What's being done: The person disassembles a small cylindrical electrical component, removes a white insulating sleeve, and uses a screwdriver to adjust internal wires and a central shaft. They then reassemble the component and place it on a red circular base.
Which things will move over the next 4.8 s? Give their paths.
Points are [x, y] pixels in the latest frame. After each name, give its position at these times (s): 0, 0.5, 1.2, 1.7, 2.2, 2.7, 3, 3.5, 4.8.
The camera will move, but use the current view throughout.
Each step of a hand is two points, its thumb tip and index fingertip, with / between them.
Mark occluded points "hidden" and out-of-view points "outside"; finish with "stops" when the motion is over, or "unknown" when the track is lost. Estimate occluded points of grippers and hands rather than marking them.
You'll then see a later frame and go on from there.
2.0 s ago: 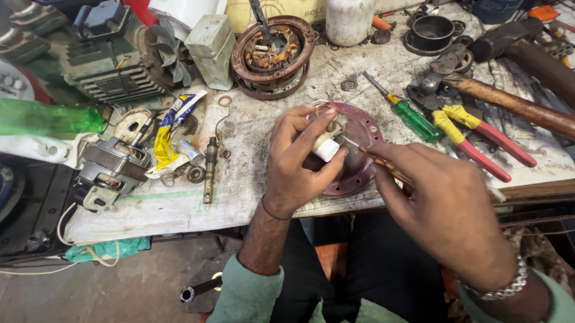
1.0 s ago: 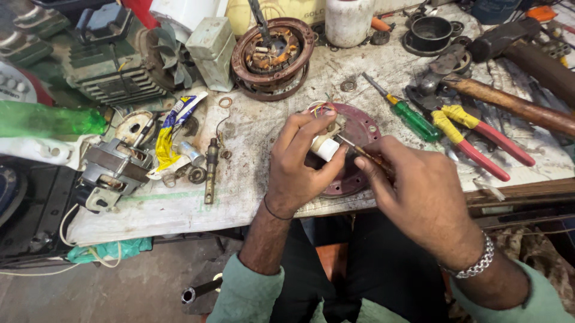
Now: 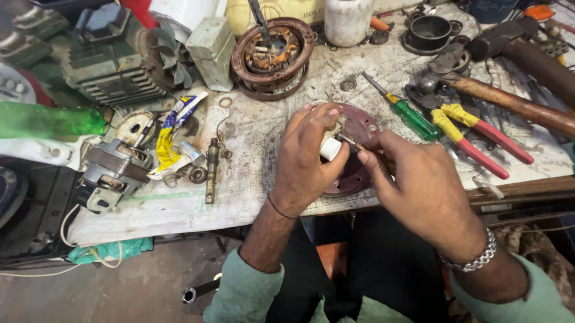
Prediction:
thin amber-handled screwdriver: [365, 151] [350, 138] [354, 143] [358, 147] [375, 157] [370, 155] [374, 158] [362, 150] [360, 150]
left hand: [347, 143]/[335, 113] [347, 140]/[334, 113] [348, 143]/[334, 116] [349, 152]/[326, 112] [340, 155]/[306, 107] [339, 154]/[315, 109] [341, 156]/[317, 112] [339, 156]/[314, 116] [339, 155]/[314, 116]
right hand: [364, 158]/[371, 148] [367, 162]/[359, 136] [369, 164]/[374, 150] [367, 167]/[373, 144] [369, 169]/[377, 143] [367, 172]/[372, 148] [370, 171]/[377, 150] stops

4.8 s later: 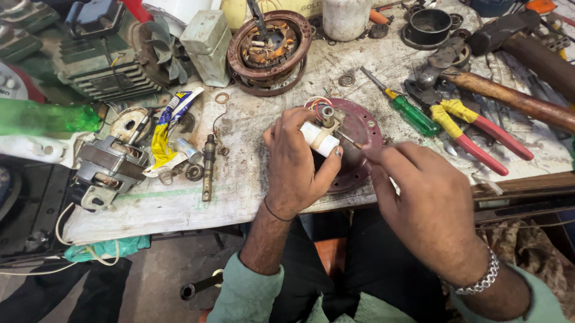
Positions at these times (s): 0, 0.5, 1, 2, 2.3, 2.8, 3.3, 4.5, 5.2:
white cylindrical capacitor with metal bracket: [320, 139] [320, 139] [319, 138] [320, 139] [319, 138] [319, 140] [319, 147] [301, 201] [306, 268]
thin amber-handled screwdriver: [358, 146] [367, 154] [374, 156] [373, 155] [371, 156] [359, 151] [375, 165] [352, 186] [331, 155]
thin coloured motor wires: [316, 102] [316, 102] [316, 102] [316, 102] [316, 102] [316, 102] [316, 102] [316, 102] [323, 145]
left hand: [338, 152]/[312, 112] [337, 152]/[310, 112] [337, 152]/[310, 112] [337, 151]/[311, 112] [336, 151]/[311, 111] [336, 155]/[312, 113] [334, 160]/[313, 121] [308, 218]/[308, 201] [309, 289]/[312, 271]
right hand: [370, 171]/[374, 150] [368, 168]/[377, 149] [370, 168]/[379, 144] [370, 166]/[376, 146] [365, 165]/[377, 154] [366, 174]/[372, 158] [379, 182]/[383, 155] [338, 196]/[332, 166] [331, 160]/[325, 146]

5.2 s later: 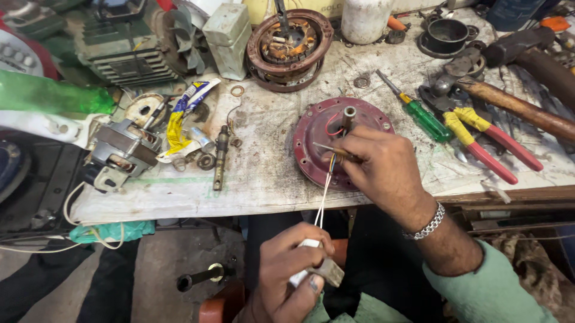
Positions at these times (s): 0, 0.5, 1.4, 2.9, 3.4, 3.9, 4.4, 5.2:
white cylindrical capacitor with metal bracket: [311, 264] [285, 251] hidden [354, 67] stops
thin amber-handled screwdriver: [343, 153] [355, 153] [383, 174] [409, 127] stops
thin coloured motor wires: [334, 144] [335, 125] [317, 136] [332, 140] [326, 138] [346, 129] [350, 129] [351, 133]
left hand: [314, 284]/[317, 267] [293, 257]/[297, 241] [345, 74]/[351, 73] [322, 155]/[322, 146] [303, 120]/[305, 115] [341, 114]/[347, 99] [345, 110]/[341, 97] [354, 144]/[356, 134]
right hand: [341, 160]/[336, 145] [339, 162]/[338, 137] [351, 166]/[365, 155] [342, 164]/[341, 141] [345, 160]/[347, 147] [370, 131]/[373, 111] [374, 129]/[380, 124] [376, 140]/[388, 133]

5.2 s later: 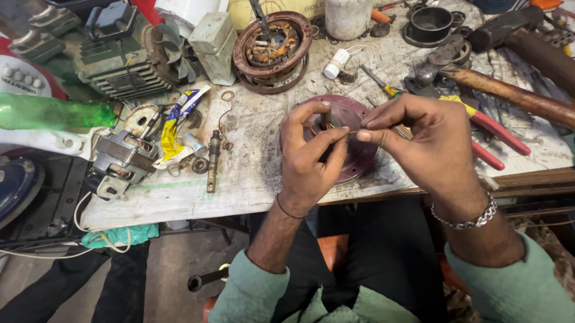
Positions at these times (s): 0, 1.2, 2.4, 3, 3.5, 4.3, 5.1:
left hand: [343, 140]/[344, 130] [341, 144]/[335, 139] [341, 148]/[335, 140] [327, 117]/[325, 87] [330, 110]/[333, 95] [328, 135]/[329, 93] [328, 137]/[331, 94]
right hand: [362, 134]/[374, 127] [350, 136]/[349, 125] [347, 140]/[351, 131] [349, 126]/[350, 117] [343, 127]/[346, 118] [342, 137]/[343, 126] [342, 134]/[344, 122]

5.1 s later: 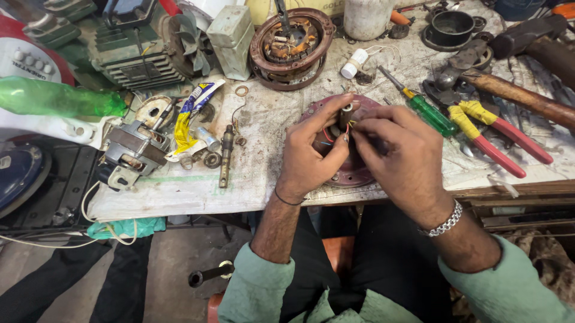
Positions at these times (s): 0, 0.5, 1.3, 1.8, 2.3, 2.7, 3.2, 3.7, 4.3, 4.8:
left hand: [342, 137]/[348, 93] [343, 137]/[349, 93] [343, 137]/[342, 92] [344, 137]/[344, 94] [342, 138]/[343, 97] [347, 127]/[343, 95] [350, 103]/[343, 101] [343, 99]/[341, 90] [328, 83]/[328, 81] [321, 106]/[315, 94]
right hand: [357, 135]/[361, 122] [352, 127]/[359, 119] [355, 130]/[360, 117] [356, 128]/[359, 116] [357, 126]/[374, 103] [355, 123]/[379, 103] [356, 124]/[379, 107] [354, 121]/[366, 110] [359, 136]/[359, 120] [351, 143]/[353, 128]

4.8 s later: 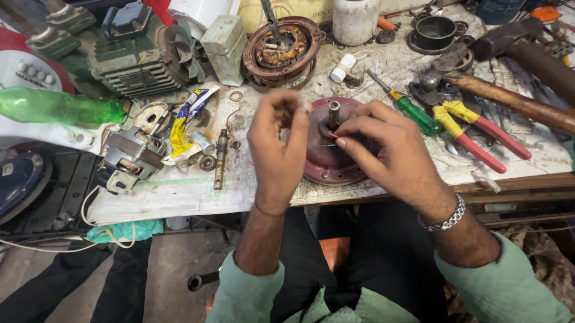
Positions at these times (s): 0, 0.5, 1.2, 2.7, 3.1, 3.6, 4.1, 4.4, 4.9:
left hand: [311, 110]/[305, 98] [336, 130]/[337, 115] [334, 135]/[336, 125] [330, 132]/[328, 96] [329, 129]/[329, 97] [329, 131]/[324, 100] [329, 131]/[324, 104] stops
right hand: [341, 144]/[343, 129] [351, 137]/[352, 125] [349, 140]/[351, 128] [354, 132]/[352, 131] [347, 128]/[349, 122] [350, 132]/[350, 117] [346, 133]/[352, 124] [342, 130]/[351, 124] [344, 134]/[350, 128]

